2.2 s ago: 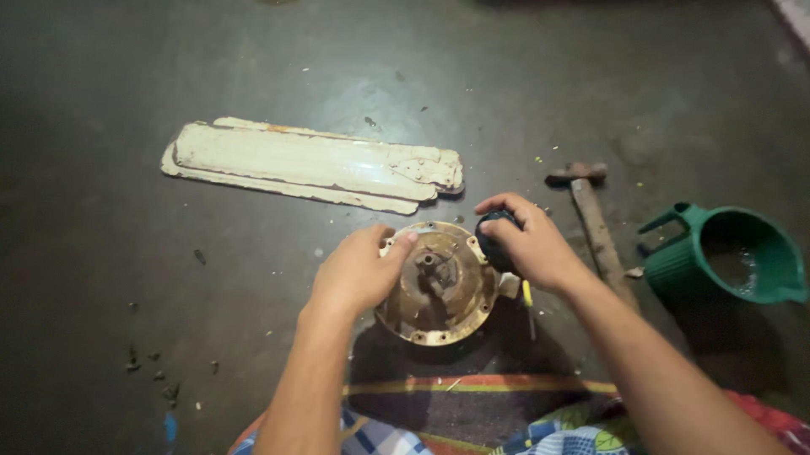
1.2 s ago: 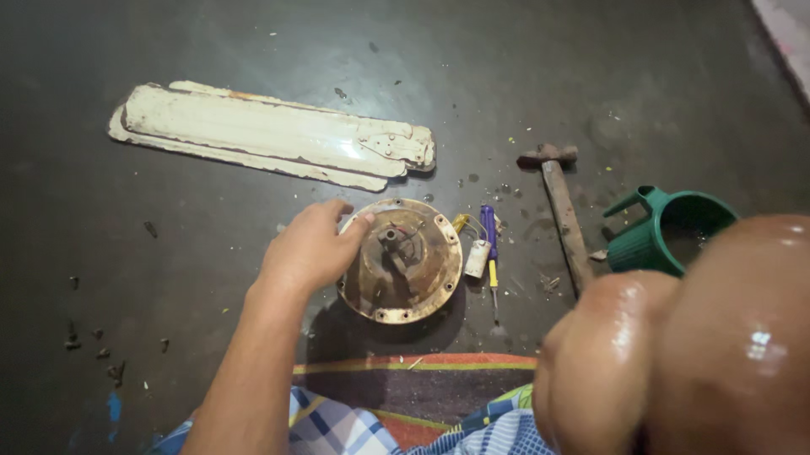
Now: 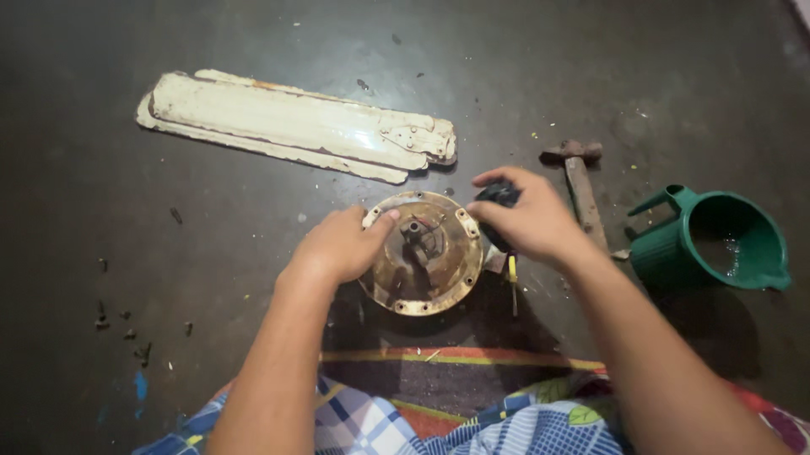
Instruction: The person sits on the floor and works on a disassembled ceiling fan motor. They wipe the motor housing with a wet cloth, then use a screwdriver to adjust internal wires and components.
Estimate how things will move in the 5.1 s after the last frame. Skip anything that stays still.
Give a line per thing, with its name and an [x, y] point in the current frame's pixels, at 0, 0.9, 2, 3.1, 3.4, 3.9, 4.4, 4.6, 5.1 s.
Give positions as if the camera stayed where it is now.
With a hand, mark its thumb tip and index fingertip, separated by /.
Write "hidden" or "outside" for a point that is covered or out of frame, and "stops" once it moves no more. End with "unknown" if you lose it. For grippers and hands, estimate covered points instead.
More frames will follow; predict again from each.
dark wet cloth: [497, 206] [449, 203] [467, 212] [460, 217] [434, 228] [431, 233] [449, 235] [418, 243] [457, 212]
round fan motor housing: [420, 253] [410, 250] [413, 251] [409, 253] [408, 251] [406, 252] [407, 250] [404, 249] [412, 251]
left hand: [393, 212]/[363, 218] [407, 209]/[385, 212] [412, 213]/[382, 202] [429, 235]/[413, 236] [421, 226]/[384, 243] [420, 221]/[385, 241] stops
right hand: [472, 211]/[477, 187] [446, 223]/[446, 184] [477, 216]/[473, 196] [472, 216]/[466, 197] [444, 238]/[427, 218] [450, 251]/[437, 240] [463, 249]/[447, 237] [445, 243]/[431, 235] [449, 224]/[453, 214]

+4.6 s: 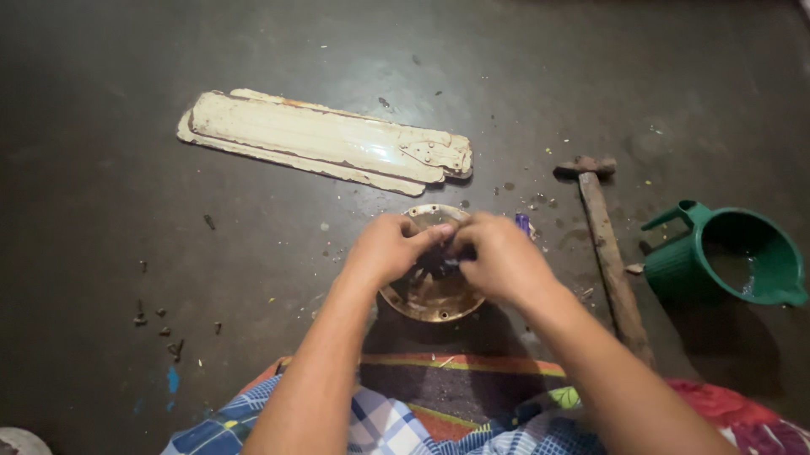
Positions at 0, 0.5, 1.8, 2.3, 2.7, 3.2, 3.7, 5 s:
dark wet cloth: [448, 258] [487, 229] [496, 232] [465, 240] [465, 243] [483, 250] [467, 271] [462, 254]
left hand: [451, 234]/[416, 254] [446, 234]/[414, 255] [445, 230]/[430, 234] [444, 224]/[420, 246] [443, 224]/[422, 247] [444, 221]/[424, 247] [443, 220]/[417, 242] [442, 222]/[418, 241]
right hand: [474, 259]/[460, 250] [479, 240]/[482, 230] [483, 247]/[490, 218] [452, 245]/[467, 222] [459, 248]/[471, 226] [476, 249]/[479, 236] [457, 272]/[470, 249] [460, 253]/[470, 231]

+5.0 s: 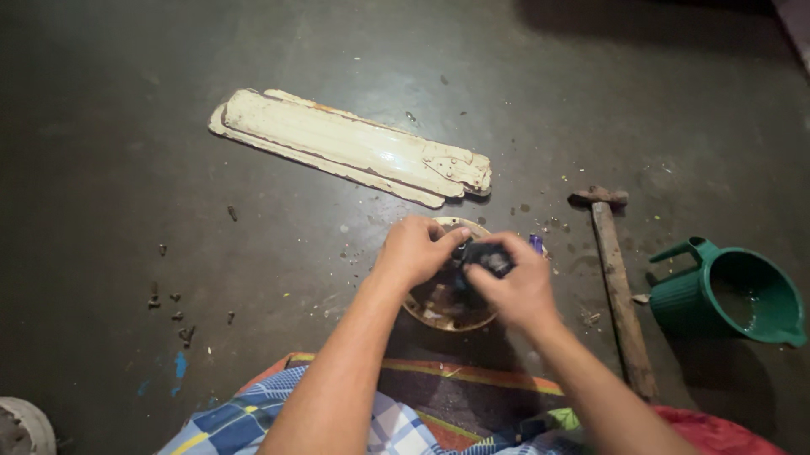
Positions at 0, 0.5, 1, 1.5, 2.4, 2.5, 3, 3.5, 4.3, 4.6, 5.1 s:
dark wet cloth: [482, 267] [496, 257] [483, 272] [478, 260] [493, 252] [504, 248] [494, 245] [483, 260] [521, 225] [484, 253] [492, 228]
left hand: [466, 235]/[439, 250] [465, 233]/[438, 251] [465, 234]/[438, 253] [463, 234]/[438, 253] [458, 259]/[458, 243] [459, 258]/[456, 243] [453, 259]/[455, 244] [452, 260]/[461, 244] [473, 263]/[477, 239] [470, 261]/[445, 245] [478, 279]/[436, 257]
right hand: [481, 266]/[492, 246] [485, 258]/[497, 240] [482, 261]/[487, 244] [479, 257]/[486, 239] [500, 250]/[496, 233] [505, 243]/[500, 224] [501, 240]/[495, 223] [484, 261]/[479, 240] [540, 212]/[538, 194] [486, 272]/[483, 238] [499, 236]/[483, 209]

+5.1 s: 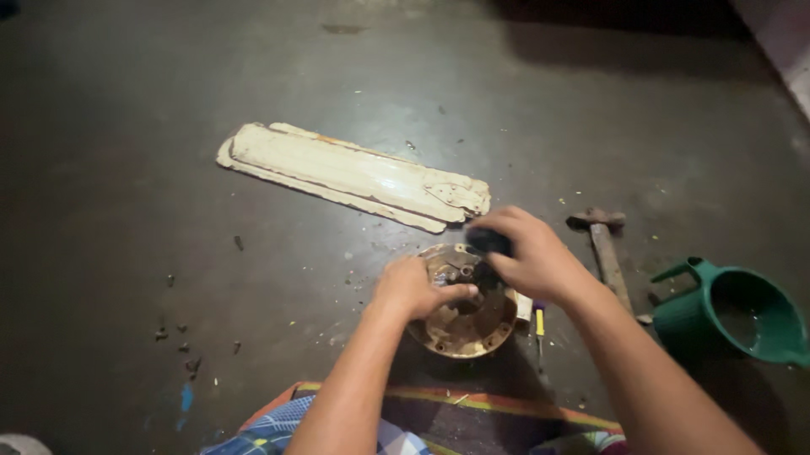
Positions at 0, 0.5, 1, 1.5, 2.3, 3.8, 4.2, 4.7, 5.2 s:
dark wet cloth: [489, 249] [452, 259] [551, 327] [749, 308] [732, 315] stops
round fan motor housing: [461, 301] [462, 306] [457, 303] [455, 314] [463, 313] [465, 304] [457, 301] [441, 299] [438, 298]
yellow screwdriver: hidden hidden hidden hidden hidden hidden hidden [494, 269] [512, 217]
left hand: [476, 300]/[434, 279] [477, 303]/[447, 250] [475, 296]/[445, 260] [462, 280]/[426, 237] [430, 266]/[422, 259] [457, 281]/[455, 262] [456, 277]/[442, 274] [441, 268]/[403, 263] [440, 262]/[406, 263]
right hand: [495, 257]/[478, 231] [458, 264]/[435, 248] [561, 311]/[538, 301] [776, 292]/[780, 277] [544, 289]/[548, 274] [518, 312]/[511, 292] [512, 307]/[512, 299] [498, 304]/[504, 291] [539, 228]/[554, 206]

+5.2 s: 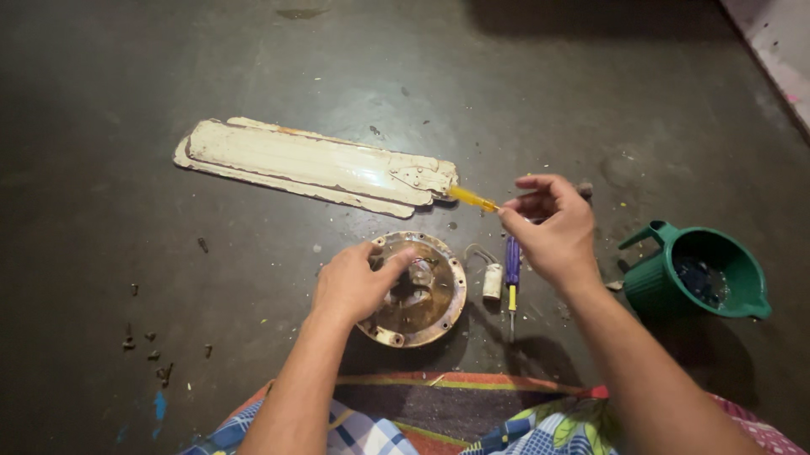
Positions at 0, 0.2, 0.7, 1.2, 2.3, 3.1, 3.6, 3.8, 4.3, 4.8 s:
white capacitor with wires: [492, 282] [492, 282] [490, 285] [490, 248] [443, 283] [453, 298] [446, 290] [454, 275] [463, 264] [447, 290]
yellow screwdriver: [478, 201] [522, 241] hidden hidden [519, 312] [506, 314] [484, 341] [476, 341] [478, 325] [465, 350]
left hand: [408, 252]/[376, 255] [394, 241]/[378, 254] [390, 238]/[376, 257] [409, 252]/[379, 258] [415, 263]/[395, 263] [416, 263]/[410, 258] stops
right hand: [506, 211]/[520, 188] [523, 197]/[532, 183] [484, 278]/[505, 260] [496, 238]/[495, 249] [454, 272]/[458, 276] [453, 268]/[445, 278] [447, 269]/[426, 282] [458, 259]/[424, 272] [468, 246]/[439, 250] [450, 268]/[425, 274]

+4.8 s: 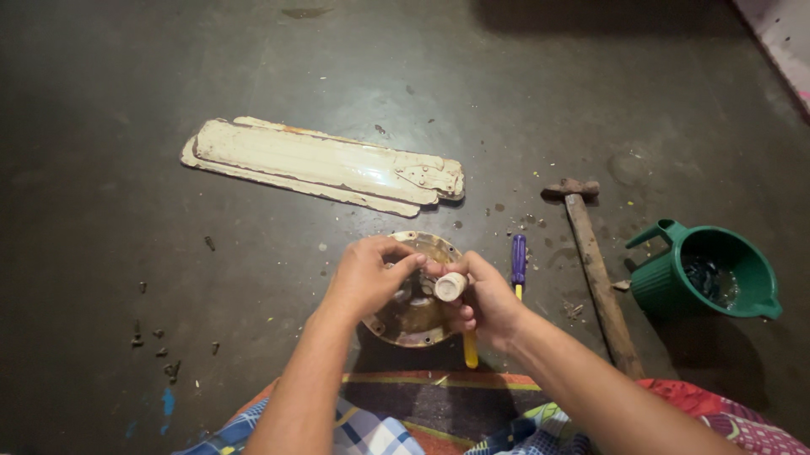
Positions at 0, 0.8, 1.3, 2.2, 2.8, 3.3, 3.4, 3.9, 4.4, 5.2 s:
white capacitor with wires: [451, 287] [468, 317] [453, 276] [424, 290] [423, 287] [411, 289] stops
yellow screwdriver: [470, 346] [502, 323] [521, 310] [478, 346] [480, 342] [475, 345] [475, 345] [470, 349] [521, 376] hidden
left hand: [420, 259]/[413, 254] [416, 261]/[413, 257] [419, 261]/[410, 257] [417, 256]/[407, 262] [416, 256]/[405, 263] [418, 260]/[409, 262] [418, 261]/[409, 263] [417, 258]/[406, 261] [415, 257]/[407, 260] [420, 260]/[391, 268]
right hand: [453, 265]/[428, 271] [459, 290]/[457, 273] [471, 260]/[464, 264] [439, 287]/[440, 289] [440, 293]/[439, 281] [422, 301]/[429, 293] [422, 299]/[431, 291] [429, 298]/[439, 283] [434, 286]/[436, 282] [470, 272]/[471, 265]

